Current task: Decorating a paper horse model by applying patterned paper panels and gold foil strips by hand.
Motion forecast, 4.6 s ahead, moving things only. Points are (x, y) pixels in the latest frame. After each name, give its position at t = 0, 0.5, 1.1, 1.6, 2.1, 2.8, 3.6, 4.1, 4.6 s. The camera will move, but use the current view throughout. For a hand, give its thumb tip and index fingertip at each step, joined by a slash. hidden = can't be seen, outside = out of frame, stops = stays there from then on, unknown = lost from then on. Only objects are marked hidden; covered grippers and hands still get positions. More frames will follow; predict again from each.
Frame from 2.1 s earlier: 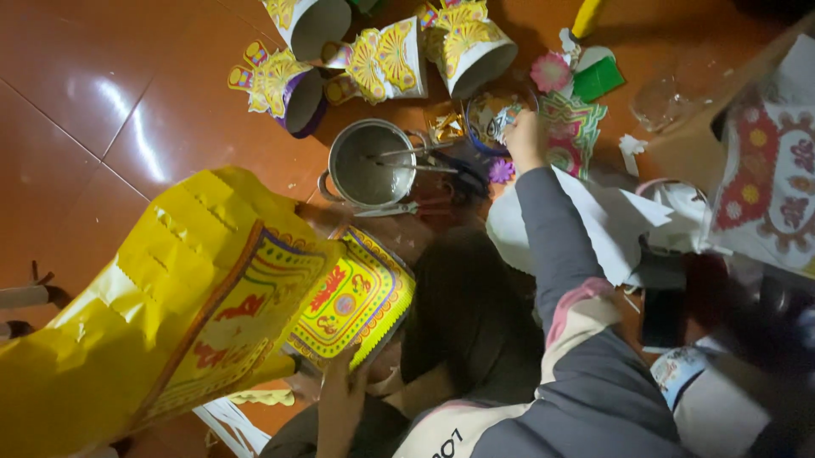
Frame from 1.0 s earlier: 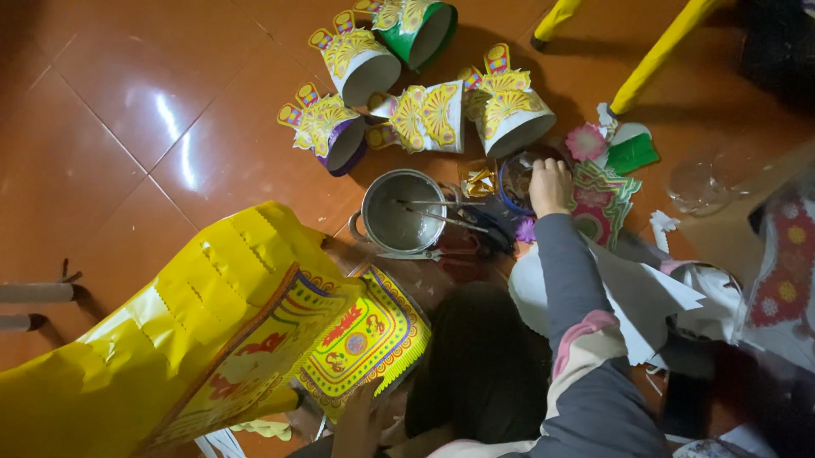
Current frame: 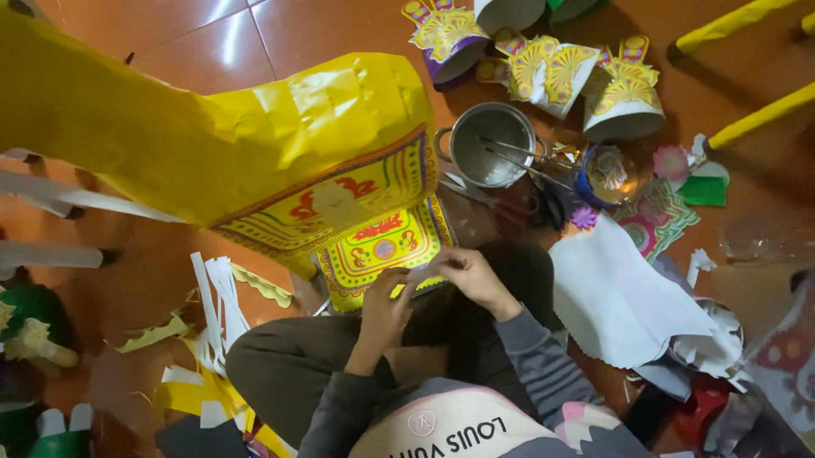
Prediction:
patterned paper eye cutout: (424, 272) (437, 245) (453, 211) (356, 256) (213, 166) (140, 17) hidden hidden hidden
fringed gold foil strip with white backing: hidden hidden hidden hidden hidden hidden hidden (260, 435) (254, 405)
left hand: (416, 281)/(411, 286) (376, 285)/(382, 281) (381, 288)/(375, 273) (286, 320)/(273, 329) (50, 333)/(32, 339) outside (25, 398)/outside outside/(244, 452) (271, 420)/(267, 422)
right hand: (433, 267)/(428, 265) (454, 165)/(452, 154) (449, 213)/(440, 208) (312, 343)/(281, 298) outside outside (373, 174)/(377, 192) (361, 285)/(362, 291) (329, 323)/(323, 319)

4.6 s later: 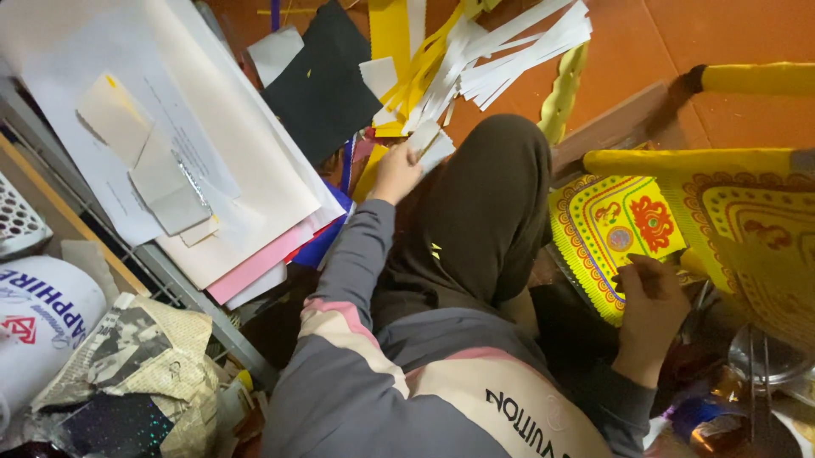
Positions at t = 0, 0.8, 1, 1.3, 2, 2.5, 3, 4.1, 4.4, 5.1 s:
fringed gold foil strip with white backing: (429, 144) (420, 138) (431, 134) (582, 235) (659, 302) (616, 239) (597, 234) (596, 235) (586, 234) (589, 236)
thin glue brush: (763, 382) (763, 382) (763, 382) (763, 382) (763, 382) (773, 371) (725, 357) (625, 266) (640, 257) (610, 265)
left hand: (415, 167)/(412, 164) (415, 180)/(410, 158) (418, 166)/(415, 151) (566, 253)/(564, 241) (626, 313)/(624, 280) (616, 258)/(600, 235) (576, 261)/(574, 235) (566, 256)/(567, 244) (560, 255)/(560, 243) (560, 256)/(558, 243)
right hand: (625, 268)/(631, 261) (598, 283)/(594, 268) (603, 290)/(597, 275) (633, 314)/(617, 261) (703, 302)/(705, 304) (784, 392)/(781, 389) (722, 385)/(731, 374) (626, 307)/(630, 288) (640, 293)/(639, 279) (603, 305)/(611, 282)

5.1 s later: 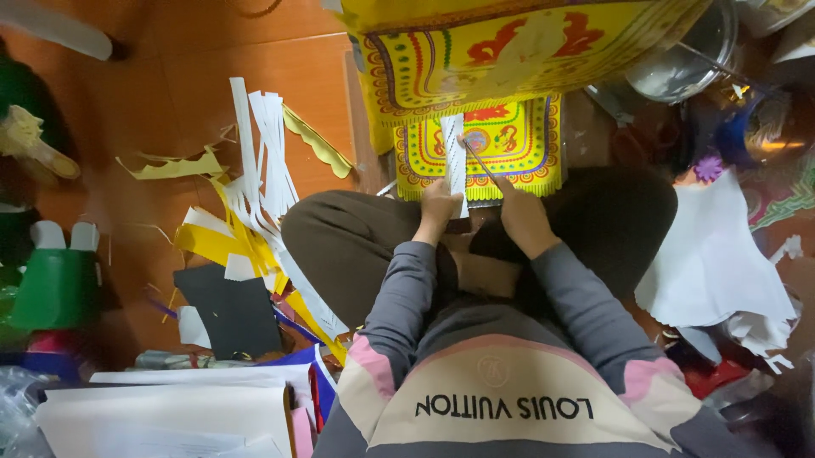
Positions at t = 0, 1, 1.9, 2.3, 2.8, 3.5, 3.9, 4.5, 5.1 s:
thin glue brush: (483, 164) hidden (507, 166) (484, 178) (488, 191) (564, 138) (615, 103) (618, 115) (651, 95)
left hand: (461, 194)/(448, 190) (457, 184)/(446, 177) (458, 182)/(447, 174) (458, 180)/(448, 176) (460, 177)/(453, 174) (463, 169)/(452, 164) (458, 173)/(452, 170) (443, 168)/(438, 162) (444, 184)/(446, 181)
right hand: (508, 198)/(493, 176) (736, 91)/(749, 78) (532, 187)/(529, 183) (514, 198)/(504, 196) (512, 215)/(510, 208) (555, 249)/(548, 238) (606, 126)/(620, 112) (631, 149)/(639, 136) (670, 147)/(662, 125)

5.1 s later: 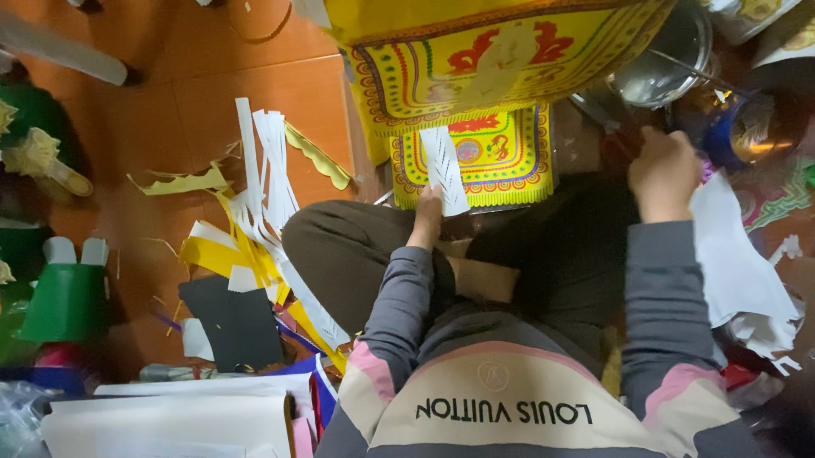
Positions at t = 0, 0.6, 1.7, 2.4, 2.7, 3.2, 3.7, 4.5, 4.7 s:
thin glue brush: (624, 108) (470, 174) (456, 184) (444, 145) (458, 178) (459, 197) (484, 238) (654, 94) (655, 114)
left hand: (439, 198)/(440, 196) (442, 197)/(443, 201) (444, 194)/(447, 200) (450, 196)/(451, 201) (472, 209)/(452, 195) (439, 200)/(442, 188) (449, 192)/(439, 194) (449, 209)/(450, 212) (435, 216)/(439, 221)
right hand: (649, 156)/(641, 136) (498, 202)/(485, 183) (477, 217)/(466, 196) (452, 166)/(438, 144) (484, 204)/(470, 186) (482, 218)/(476, 203) (520, 264)/(503, 241) (678, 147)/(671, 124) (513, 178)/(517, 170)

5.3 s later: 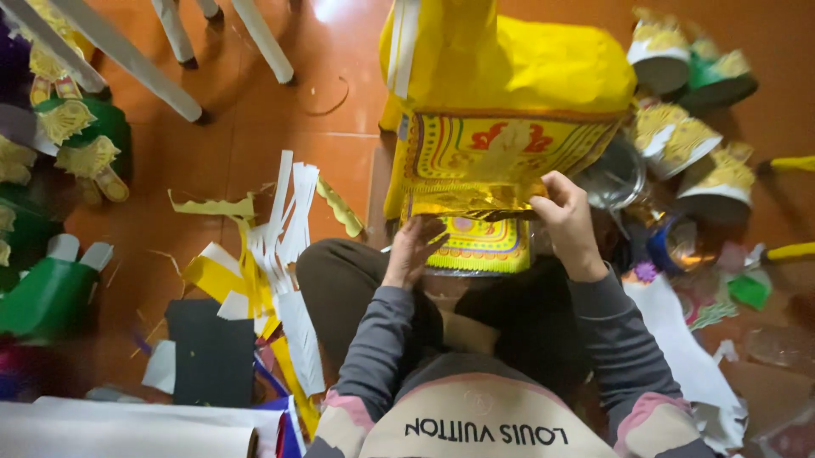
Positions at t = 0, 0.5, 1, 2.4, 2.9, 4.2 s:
fringed gold foil strip with white backing: (474, 204) (465, 151) outside outside outside outside
left hand: (421, 217)/(427, 218) (370, 176)/(364, 166) outside outside outside outside
right hand: (534, 200)/(531, 190) (575, 145)/(597, 93) outside outside outside outside

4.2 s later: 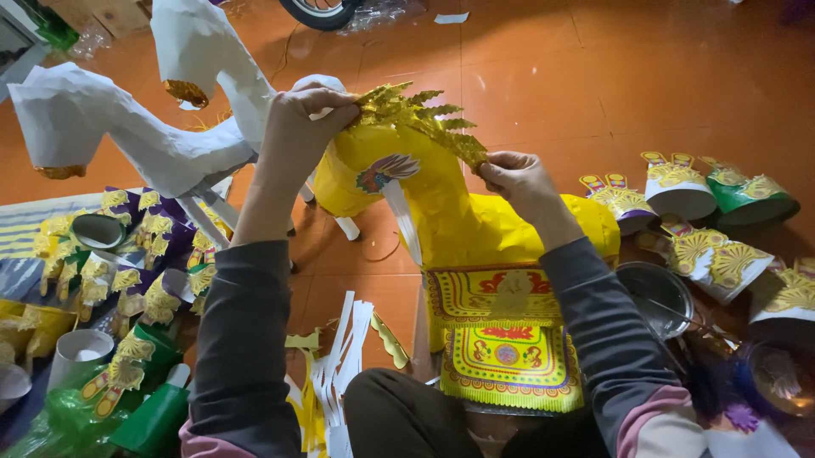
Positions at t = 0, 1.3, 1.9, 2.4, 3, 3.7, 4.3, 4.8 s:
right hand: (482, 167)/(482, 161) (514, 122)/(518, 115) (466, 180)/(466, 170) (477, 172)/(474, 148) (494, 154)/(494, 135) (498, 148)/(500, 136) (469, 172)/(466, 163) (463, 174)/(458, 170)

